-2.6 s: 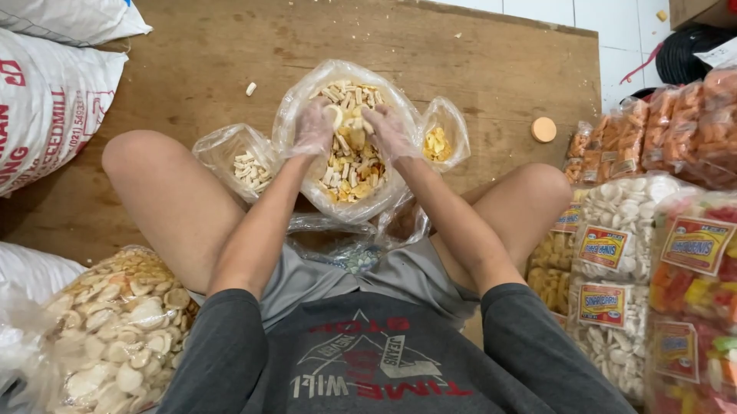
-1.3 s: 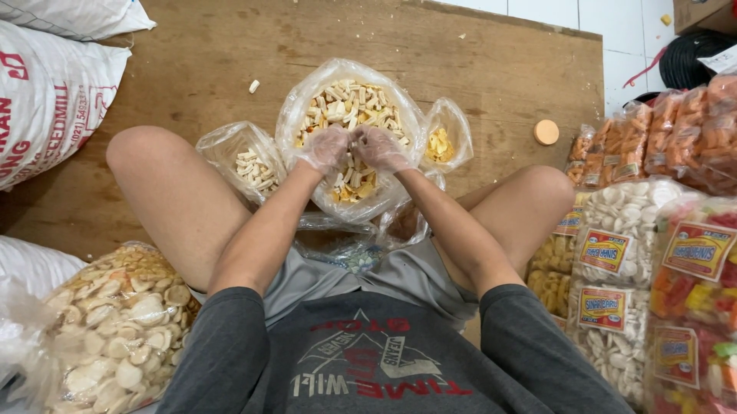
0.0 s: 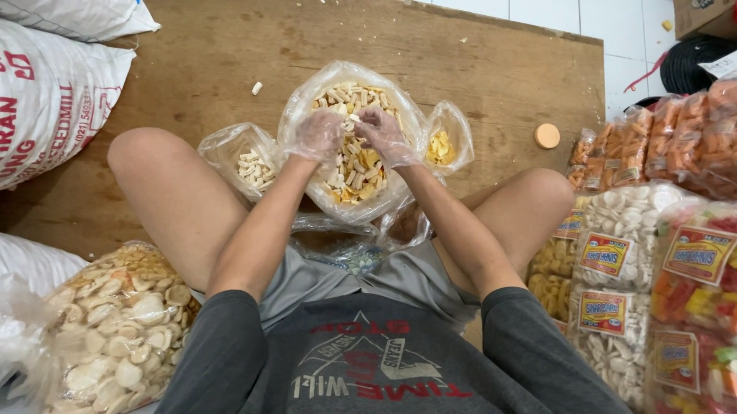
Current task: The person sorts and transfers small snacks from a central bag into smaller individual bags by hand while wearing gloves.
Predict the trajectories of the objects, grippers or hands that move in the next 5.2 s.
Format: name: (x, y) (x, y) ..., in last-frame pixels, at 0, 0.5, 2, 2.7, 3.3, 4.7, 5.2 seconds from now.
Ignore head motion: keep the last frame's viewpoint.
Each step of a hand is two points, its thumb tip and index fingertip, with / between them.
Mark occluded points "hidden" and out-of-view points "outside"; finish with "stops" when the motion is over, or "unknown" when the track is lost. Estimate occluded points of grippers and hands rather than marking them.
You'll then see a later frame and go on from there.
left hand: (338, 135)/(336, 133) (261, 116)/(258, 122) (260, 125)/(254, 129) (351, 149)/(341, 159) (347, 151)/(343, 160) (341, 158)/(339, 160) (338, 142)/(338, 145)
right hand: (352, 121)/(357, 114) (295, 121)/(306, 117) (268, 136)/(273, 128) (351, 170)/(350, 147) (356, 170)/(353, 154) (362, 127)/(352, 121) (363, 123)/(359, 117)

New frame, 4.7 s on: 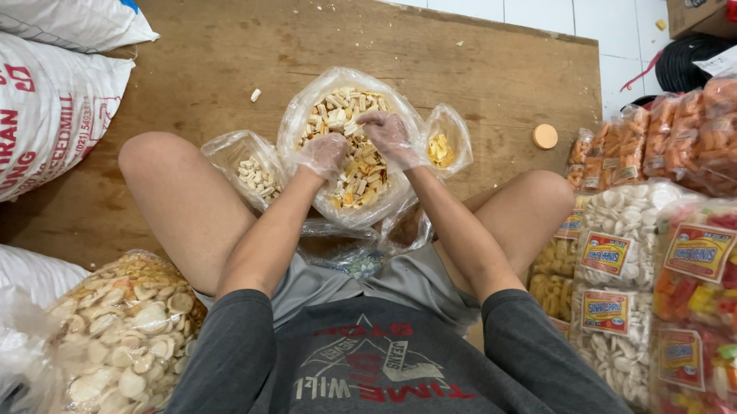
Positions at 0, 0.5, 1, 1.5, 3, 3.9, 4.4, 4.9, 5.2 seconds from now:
left hand: (340, 160)/(338, 162) (337, 144)/(338, 147) (346, 152)/(338, 146) (353, 138)/(354, 142) (460, 120)/(465, 124) (372, 111)/(375, 112) (344, 152)/(342, 153) (340, 155)/(336, 153) (336, 147)/(333, 150)
right hand: (361, 129)/(352, 124) (362, 125)/(358, 119) (359, 126)/(357, 121) (367, 131)/(363, 125) (501, 125)/(496, 125) (407, 114)/(403, 114) (375, 140)/(374, 142) stops

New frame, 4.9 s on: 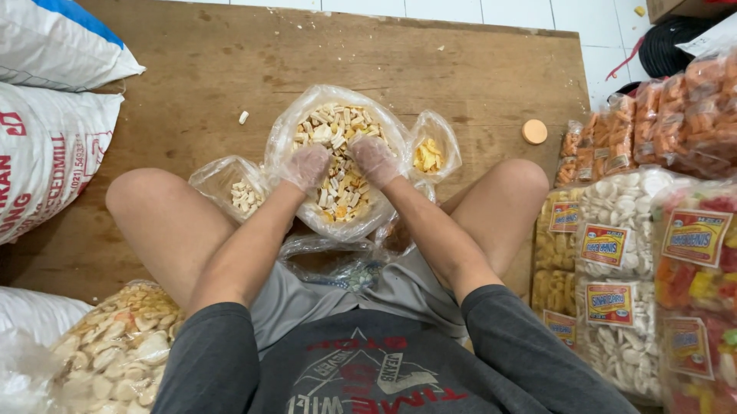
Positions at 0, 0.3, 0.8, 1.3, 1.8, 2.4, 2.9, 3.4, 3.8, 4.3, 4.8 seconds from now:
handful of yellow chips: hidden hidden hidden hidden hidden hidden (359, 142) (425, 125) (454, 124) (461, 128) hidden
left hand: (326, 169)/(322, 167) (321, 162)/(319, 164) (318, 162)/(320, 164) (323, 160)/(323, 162) (327, 160)/(325, 161) (333, 156)/(331, 157) (350, 151)/(354, 153) (410, 129)/(417, 126) (448, 121)/(449, 120) (446, 116)/(448, 129) (430, 107)/(436, 111)
right hand: (358, 152)/(359, 162) (356, 152)/(356, 158) (360, 155)/(362, 163) (363, 156)/(365, 163) (371, 149)/(369, 157) (358, 151)/(363, 152) (360, 145)/(363, 145) (434, 129)/(433, 130) (458, 131)/(456, 131) (463, 130)/(460, 130) (457, 127)/(454, 126)

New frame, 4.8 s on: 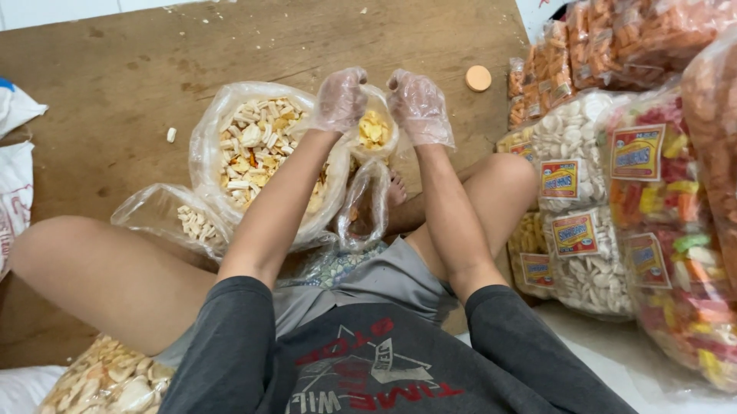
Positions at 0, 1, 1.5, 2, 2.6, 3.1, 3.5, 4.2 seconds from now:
left hand: (353, 77)/(358, 81) (248, 133)/(233, 139) (251, 144)/(254, 145) (264, 159)/(263, 164) (252, 142)/(237, 151) (245, 137)/(235, 143) (249, 142)/(244, 146) (261, 126)/(259, 132)
right hand: (384, 93)/(381, 93) (279, 129)/(275, 127) (278, 135)/(276, 123) (280, 137)/(276, 118) (285, 139)/(283, 136) (287, 142)/(286, 143) (283, 135)/(283, 135) (280, 130)/(285, 132)

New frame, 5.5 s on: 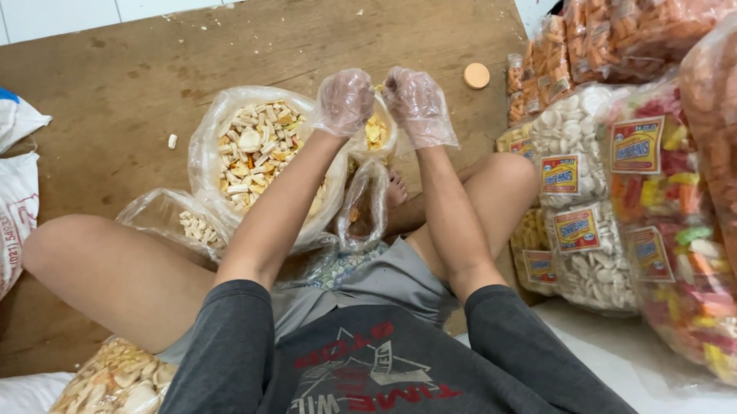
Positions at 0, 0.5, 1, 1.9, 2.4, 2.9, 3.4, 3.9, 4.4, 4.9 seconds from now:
left hand: (341, 85)/(353, 91) (363, 85)/(360, 93) (332, 90)/(325, 97) (274, 181)/(268, 189) (272, 187)/(268, 194) (276, 186)/(278, 200) (259, 189)/(259, 203) (270, 202)/(268, 206) (267, 200)/(270, 209) (272, 192)/(277, 201)
right hand: (387, 87)/(391, 91) (392, 85)/(397, 88) (373, 92)/(376, 93) (293, 178)/(285, 170) (293, 192)/(291, 187) (287, 194)/(287, 190) (289, 178)/(292, 189) (301, 175)/(304, 180) (303, 175)/(304, 181) (292, 170)/(297, 178)

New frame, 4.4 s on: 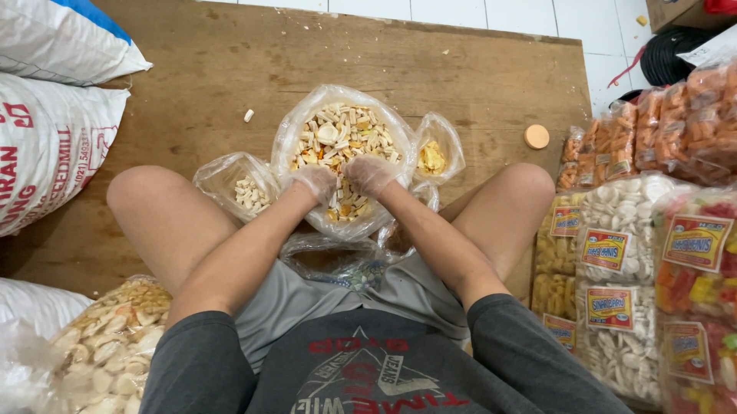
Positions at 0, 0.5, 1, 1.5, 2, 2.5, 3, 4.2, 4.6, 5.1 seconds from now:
left hand: (324, 190)/(323, 198) (331, 184)/(332, 193) (317, 154)/(319, 158) (330, 181)/(333, 181) (328, 175)/(326, 177) (337, 139)/(339, 130) (331, 134)/(342, 128) (334, 132)/(338, 132) (329, 129)/(334, 122) (343, 128)/(341, 122)
right hand: (362, 177)/(359, 183) (355, 170)/(356, 178) (368, 135)/(361, 133) (365, 130)/(365, 132) (363, 132)/(364, 133) (361, 135)/(360, 133) (350, 137)/(352, 135) (344, 137)/(344, 135) (343, 123)/(343, 122) (349, 118)/(349, 116)

